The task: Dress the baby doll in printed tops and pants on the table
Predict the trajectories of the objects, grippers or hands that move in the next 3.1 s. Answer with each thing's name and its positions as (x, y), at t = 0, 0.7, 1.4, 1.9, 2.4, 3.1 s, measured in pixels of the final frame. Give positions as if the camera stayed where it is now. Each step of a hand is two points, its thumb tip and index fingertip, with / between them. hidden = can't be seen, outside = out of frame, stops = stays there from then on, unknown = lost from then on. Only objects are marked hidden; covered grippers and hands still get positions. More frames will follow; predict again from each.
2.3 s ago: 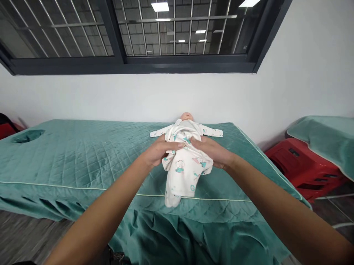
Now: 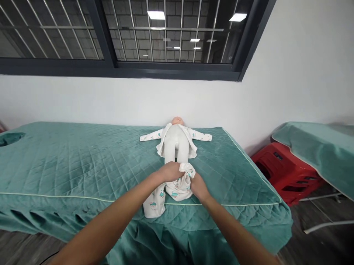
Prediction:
white printed baby pants: (174, 187) (176, 182) (174, 166) (174, 164) (172, 160) (173, 158)
left hand: (185, 172)/(184, 176) (183, 173)/(187, 168) (175, 150)/(177, 149) (180, 153)/(179, 151) (174, 146)/(175, 145) (175, 151)/(178, 148)
right hand: (183, 175)/(179, 172) (190, 170)/(189, 165) (187, 162)/(187, 158) (192, 159)/(192, 156) unknown

